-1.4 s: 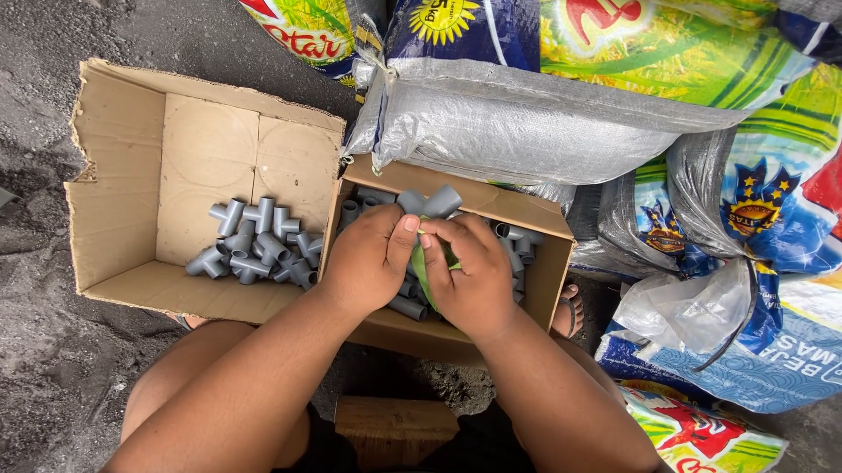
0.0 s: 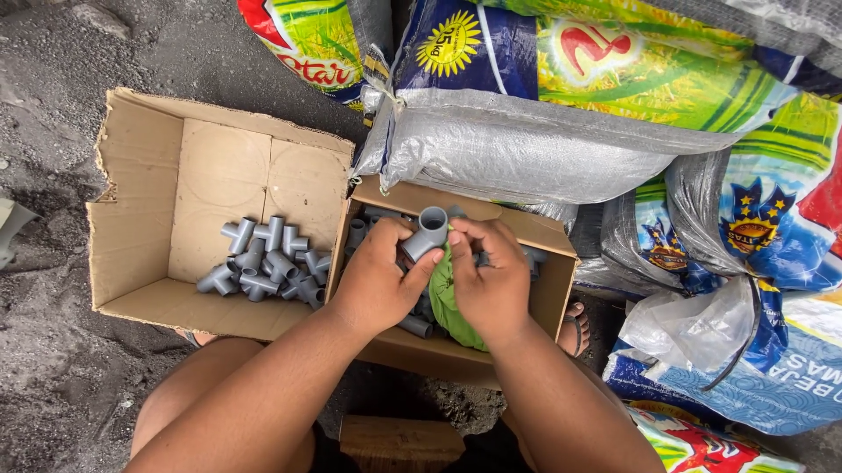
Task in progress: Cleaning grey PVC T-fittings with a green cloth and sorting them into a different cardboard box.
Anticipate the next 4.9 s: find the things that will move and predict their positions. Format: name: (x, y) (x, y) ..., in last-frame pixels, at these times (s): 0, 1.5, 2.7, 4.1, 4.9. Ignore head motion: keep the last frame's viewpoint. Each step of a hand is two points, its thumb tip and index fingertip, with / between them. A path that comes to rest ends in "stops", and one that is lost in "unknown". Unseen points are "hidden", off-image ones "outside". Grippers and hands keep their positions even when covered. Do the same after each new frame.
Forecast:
grey PVC T-fitting: (428, 234) (432, 231) (418, 244) (428, 251) (426, 234)
green cloth: (450, 300) (430, 282) (435, 275) (460, 312) (448, 303)
left hand: (436, 249)/(411, 239) (416, 248)/(422, 244) (381, 242)/(408, 278) (413, 255)/(426, 269) (428, 258)/(434, 239)
right hand: (458, 233)/(452, 223) (436, 270)/(427, 247) (427, 266)/(424, 262) (438, 271)/(445, 247) (447, 262)/(441, 250)

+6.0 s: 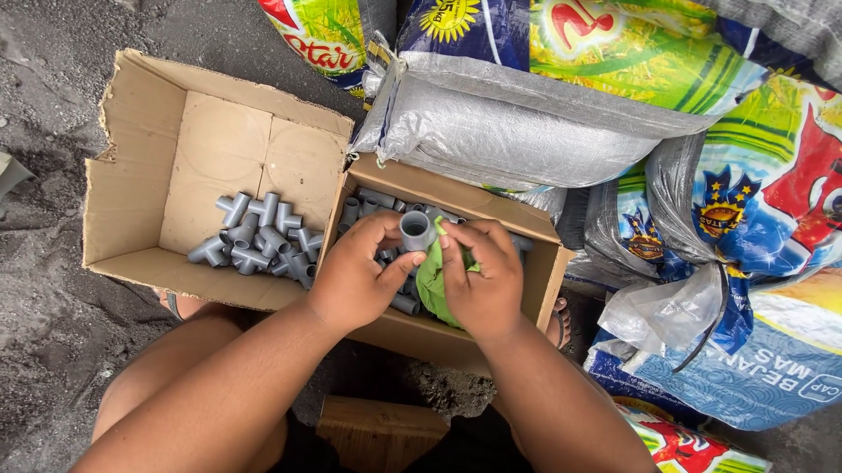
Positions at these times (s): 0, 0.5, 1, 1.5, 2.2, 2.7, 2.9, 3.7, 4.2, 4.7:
green cloth: (435, 279) (446, 270) (429, 268) (440, 275) (434, 270) (439, 277) (442, 267) (430, 267) (443, 268) (424, 266)
left hand: (417, 251)/(412, 223) (414, 250)/(416, 223) (411, 233)/(414, 210) (419, 227)/(423, 205) (415, 252)/(414, 207) (422, 252)/(427, 216) (411, 251)/(414, 229) (416, 249)/(422, 228) (405, 251)/(409, 247) (405, 251)/(410, 249)
right hand: (450, 237)/(442, 220) (450, 241)/(442, 227) (435, 244)/(425, 232) (454, 221)/(452, 212) (447, 229)/(438, 218) (459, 226)/(453, 216) (419, 251)/(413, 241) (439, 237)/(432, 228) (422, 251)/(416, 242) (434, 239)/(425, 232)

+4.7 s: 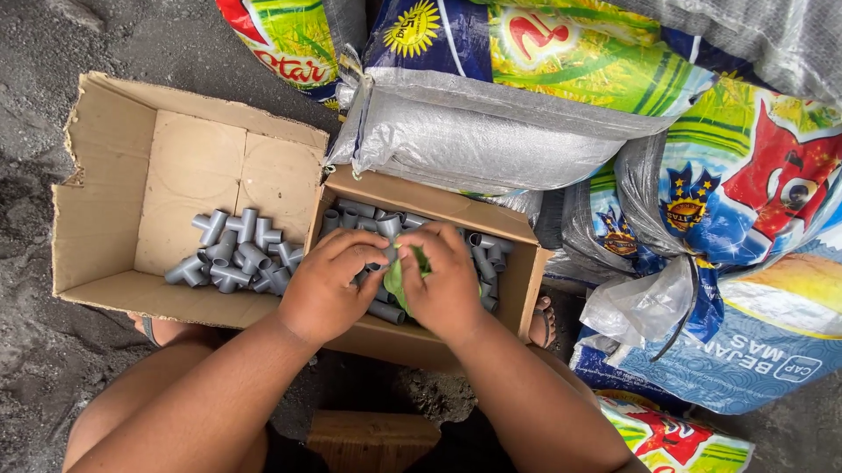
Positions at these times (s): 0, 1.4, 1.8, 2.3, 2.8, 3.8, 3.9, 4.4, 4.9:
grey PVC T-fitting: (387, 239) (384, 248) (391, 243) (393, 236) (375, 245) (370, 251) (372, 252) (392, 263) (384, 242)
green cloth: (400, 276) (408, 283) (398, 279) (403, 274) (403, 267) (456, 281) (457, 282) (417, 275) (398, 264)
left hand: (381, 263)/(385, 260) (386, 263)/(377, 248) (377, 245)/(380, 244) (384, 257)/(380, 238) (387, 267)/(388, 243) (396, 268)/(385, 240) (398, 268)/(386, 238) (417, 279)/(409, 258) (378, 247)/(385, 212)
right hand: (409, 249)/(399, 242) (414, 247)/(405, 238) (402, 244)/(394, 236) (393, 253)/(385, 248) (395, 251)/(388, 244) (393, 255)/(386, 250) (391, 257)/(385, 253) (395, 255)/(394, 221) (410, 266)/(400, 224)

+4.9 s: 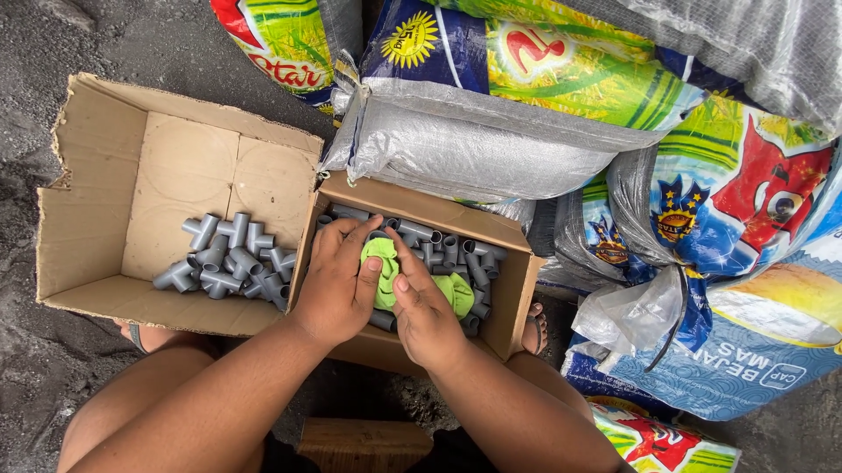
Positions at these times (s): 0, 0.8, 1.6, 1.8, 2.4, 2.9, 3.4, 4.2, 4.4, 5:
grey PVC T-fitting: (378, 250) (378, 282) (381, 277) (401, 261) (393, 270) (402, 262) (405, 251) (409, 251) (393, 271) (400, 259)
green cloth: (392, 272) (419, 282) (419, 286) (391, 285) (414, 280) (394, 275) (391, 290) (391, 277) (416, 281) (388, 275)
left hand: (372, 255)/(379, 220) (363, 246)/(386, 231) (366, 253)/(378, 246) (376, 257)/(391, 247) (385, 266)/(394, 252) (383, 264)/(390, 256) (384, 261)/(391, 250) (383, 264)/(390, 253) (367, 253)/(381, 247) (369, 261)/(394, 257)
right hand: (404, 275)/(394, 232) (367, 289)/(369, 271) (368, 279)/(370, 265) (391, 257)/(393, 244) (380, 273)/(386, 242) (388, 267)/(394, 239) (396, 257)/(398, 232) (394, 260)/(397, 237) (375, 276)/(381, 246) (394, 256)/(389, 236)

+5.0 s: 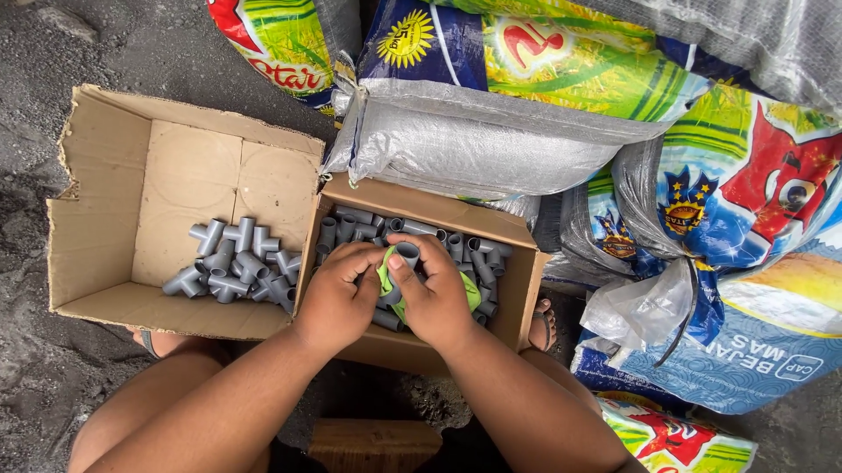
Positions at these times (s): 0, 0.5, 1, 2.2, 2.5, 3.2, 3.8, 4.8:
grey PVC T-fitting: (404, 260) (396, 267) (378, 240) (378, 258) (380, 261) (372, 257) (372, 244) (398, 263)
green cloth: (392, 276) (426, 298) (402, 288) (412, 273) (404, 268) (404, 278) (403, 263) (421, 315)
left hand: (373, 263)/(398, 258) (409, 285)/(409, 250) (389, 258)/(390, 242) (371, 261)/(382, 236) (369, 249)/(384, 234) (369, 248)/(377, 232) (371, 248)/(369, 220) (388, 272)/(398, 241)
right hand: (397, 257)/(391, 237) (415, 247)/(407, 251) (401, 250)/(379, 247) (396, 246)/(402, 240) (391, 251)/(387, 238) (383, 273)/(371, 249) (395, 253)/(395, 225) (380, 290)/(389, 275)

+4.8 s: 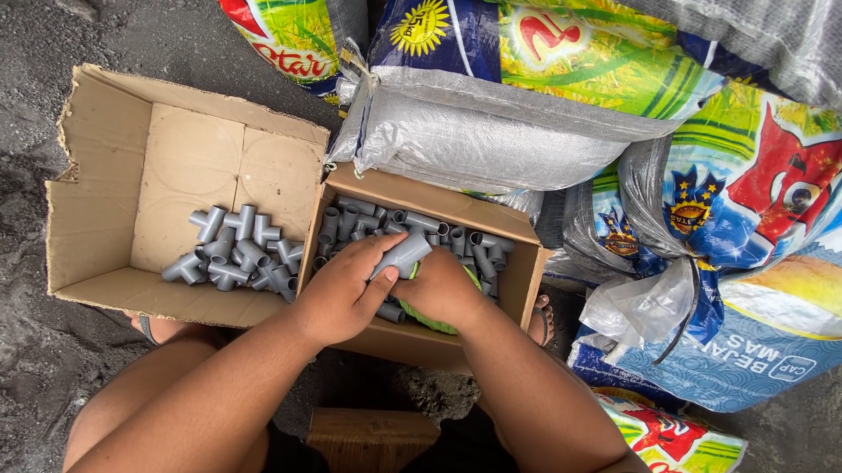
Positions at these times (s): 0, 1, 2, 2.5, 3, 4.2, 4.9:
grey PVC T-fitting: (404, 256) (406, 266) (400, 261) (390, 283) (377, 241) (382, 249) (388, 242)
green cloth: (424, 309) (418, 312) (417, 304) (422, 308) (407, 262) (412, 272) (418, 285)
left hand: (394, 264)/(404, 233) (393, 273)/(414, 244) (404, 276)/(403, 238) (381, 289)/(398, 274) (378, 247)/(377, 230) (390, 260)/(386, 225) (391, 255)/(388, 228)
right hand: (384, 282)/(392, 268) (398, 274)/(409, 259) (396, 285)/(409, 270) (388, 307)/(398, 293) (418, 254)/(398, 208) (405, 241)/(400, 227) (419, 233)/(409, 219)

